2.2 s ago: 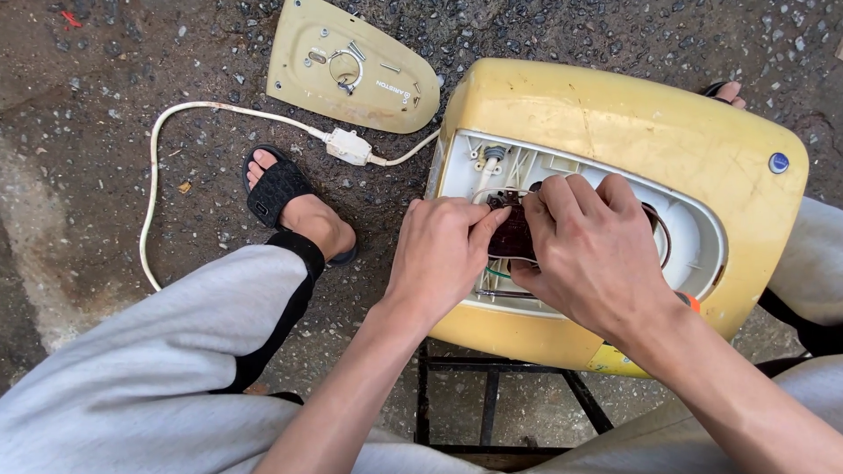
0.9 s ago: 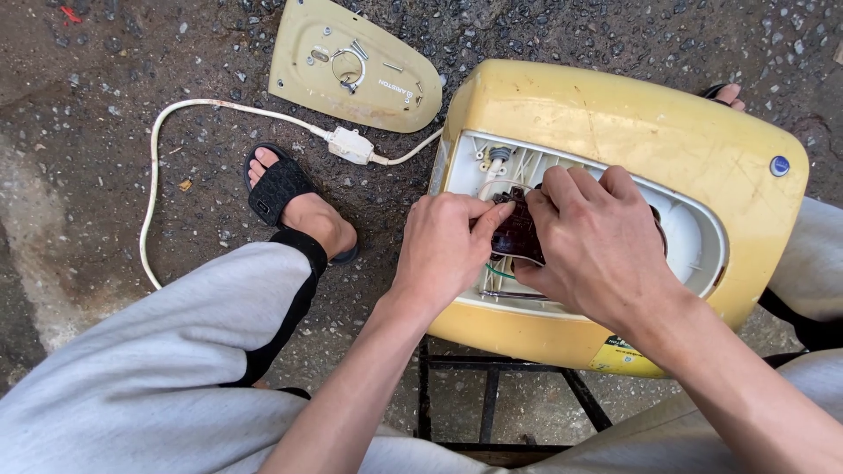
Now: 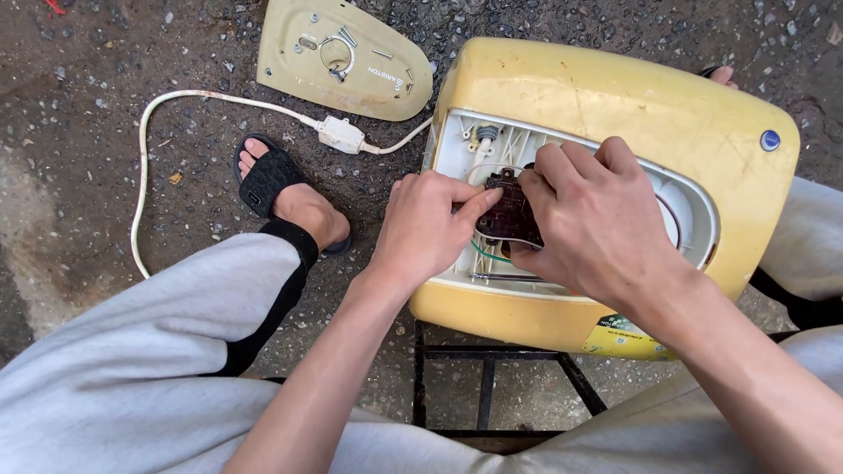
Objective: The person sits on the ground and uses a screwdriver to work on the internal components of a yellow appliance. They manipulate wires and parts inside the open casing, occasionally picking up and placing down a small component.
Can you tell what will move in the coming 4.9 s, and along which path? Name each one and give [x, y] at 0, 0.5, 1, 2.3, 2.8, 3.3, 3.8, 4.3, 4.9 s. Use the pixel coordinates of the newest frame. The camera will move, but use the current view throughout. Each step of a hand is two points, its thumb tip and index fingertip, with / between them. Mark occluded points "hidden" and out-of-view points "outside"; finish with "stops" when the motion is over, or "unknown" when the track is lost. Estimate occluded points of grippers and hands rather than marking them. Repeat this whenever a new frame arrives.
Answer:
orange and gray screwdriver: [577, 287] [577, 287] [577, 287] [577, 287] [577, 287] [577, 287] [584, 271] [578, 257] [659, 299]
dark maroon thermostat block: [510, 212] [508, 213] [506, 213] [511, 209] [514, 210] [523, 220] [536, 224] [536, 227] [540, 259]
left hand: [488, 198]/[482, 205] [487, 196]/[482, 210] [489, 193]/[484, 202] [493, 201]/[485, 218] [495, 202]/[484, 217] [492, 204]/[475, 232] [487, 224]/[485, 205] [481, 238]/[478, 221] [495, 235]/[467, 268]
right hand: [515, 240]/[543, 181] [512, 240]/[540, 187] [512, 240]/[533, 175] [514, 251]/[529, 175] [517, 246]/[526, 175] [624, 296]/[638, 234] [697, 309]/[709, 286] [640, 322]/[667, 303] [645, 297]/[651, 305]

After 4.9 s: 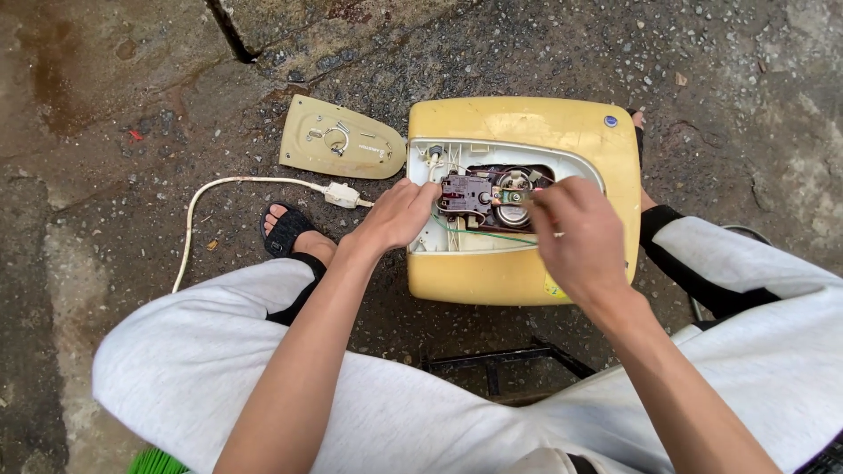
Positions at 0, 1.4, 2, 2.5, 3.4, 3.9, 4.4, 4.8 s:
orange and gray screwdriver: [551, 215] [609, 190] [594, 283] [519, 310] [508, 338] [499, 336] [495, 337] [491, 338]
left hand: [436, 188]/[427, 224] [440, 193]/[424, 223] [467, 226]/[470, 169] [462, 221]/[469, 172] [462, 220]/[474, 158] [514, 247]/[525, 187] [585, 331]/[556, 320] [510, 221]/[489, 240]
right hand: [528, 199]/[533, 204] [600, 189]/[600, 196] [606, 235]/[584, 263] [514, 297]/[507, 300] [488, 327]/[493, 317] [478, 343]/[492, 336] [472, 351]/[467, 329] [467, 348]/[486, 335]

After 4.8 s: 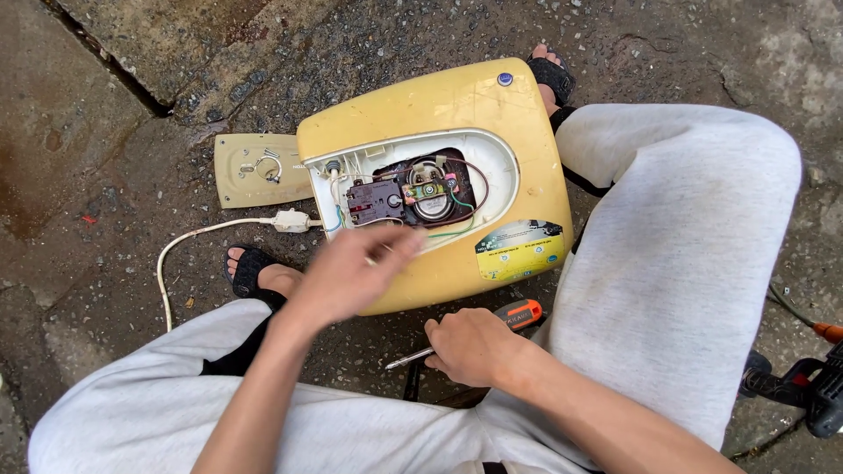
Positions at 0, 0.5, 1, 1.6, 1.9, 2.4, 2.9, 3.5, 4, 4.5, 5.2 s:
orange and gray screwdriver: [465, 337] [462, 337] [466, 220] [448, 197] [454, 193] [453, 185] [449, 175] [452, 176] [445, 177] stops
left hand: [409, 238]/[410, 253] [347, 236]/[346, 239] [336, 207]/[344, 201] [357, 223]/[366, 219] [346, 216]/[354, 205] [349, 224]/[360, 215] [352, 228]/[365, 227] [351, 219]/[363, 217] stops
right hand: [433, 358]/[451, 340] [428, 357]/[446, 338] [428, 231]/[429, 201] [416, 221]/[410, 177] [421, 221]/[421, 180] [421, 221]/[418, 179] [417, 216]/[411, 174] [421, 214]/[410, 175] [420, 213]/[402, 169] [414, 213]/[406, 171] [409, 211]/[397, 166]

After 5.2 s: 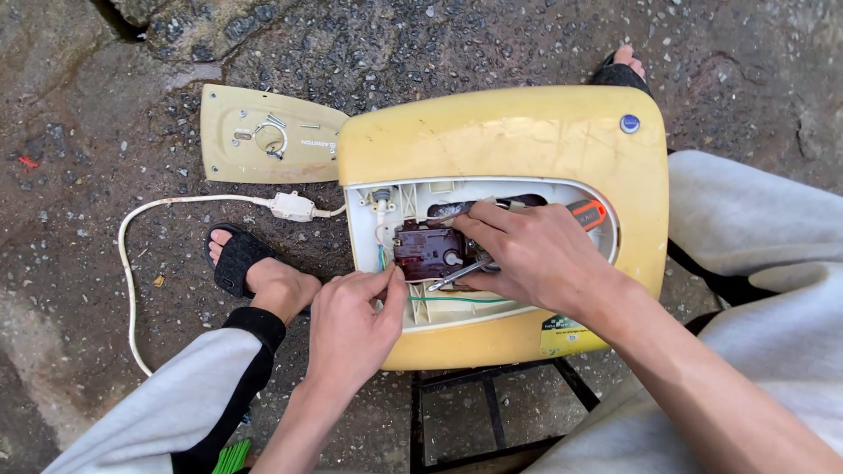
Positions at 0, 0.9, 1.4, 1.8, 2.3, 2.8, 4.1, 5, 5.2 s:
orange and gray screwdriver: [519, 246] [511, 237] [514, 234] [513, 231] [518, 229] [520, 236] [525, 240] stops
left hand: [395, 278]/[397, 279] [382, 292]/[406, 295] [392, 294]/[410, 321] [394, 293]/[411, 323] [393, 276]/[406, 315] [394, 269]/[403, 311] [398, 267]/[407, 282] [406, 254]/[400, 299] [406, 256]/[399, 301]
right hand: [468, 278]/[460, 218] [465, 280]/[471, 233] [468, 276]/[467, 223] [468, 273]/[468, 223] [471, 271]/[472, 220] [466, 269]/[467, 222] [471, 273]/[468, 208] stops

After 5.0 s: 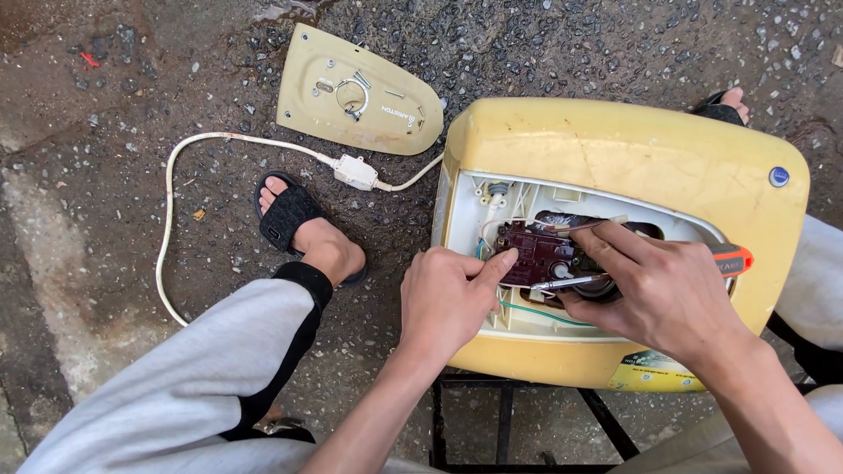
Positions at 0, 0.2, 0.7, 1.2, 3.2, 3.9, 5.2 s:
orange and gray screwdriver: [643, 273] [643, 274] [643, 274] [645, 272] hidden outside [704, 276]
dark maroon thermostat block: [533, 255] [534, 257] [535, 259] [536, 260] [537, 290] [529, 291] [520, 279]
left hand: [510, 258]/[491, 304] [510, 260]/[489, 305] [509, 259]/[484, 305] [511, 260]/[490, 308] [515, 296]/[490, 323] [508, 293]/[483, 322] [503, 284]/[477, 294]

